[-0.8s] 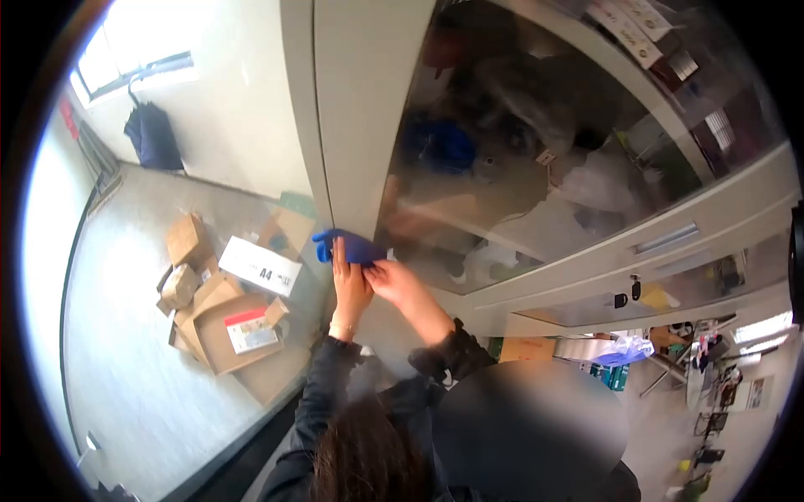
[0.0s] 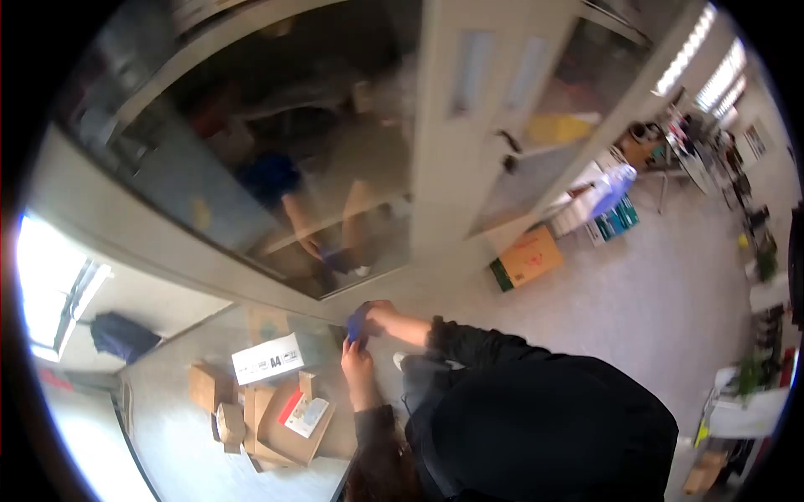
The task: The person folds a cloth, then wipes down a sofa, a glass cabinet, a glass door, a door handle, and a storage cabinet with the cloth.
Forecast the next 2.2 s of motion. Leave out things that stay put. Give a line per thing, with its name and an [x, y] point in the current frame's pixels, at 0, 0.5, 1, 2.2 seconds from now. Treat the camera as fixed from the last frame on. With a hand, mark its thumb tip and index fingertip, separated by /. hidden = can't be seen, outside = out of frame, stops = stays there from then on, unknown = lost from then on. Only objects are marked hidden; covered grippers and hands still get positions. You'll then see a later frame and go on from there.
blue cloth: [359, 323] [566, 337] [664, 349] [739, 276]
left hand: [361, 349]/[356, 338] [564, 334]/[564, 324] [653, 324]/[654, 321] [734, 254]/[732, 254]
right hand: [364, 317]/[359, 312] [585, 344]/[579, 335] [678, 364]/[673, 360] [745, 292]/[743, 293]

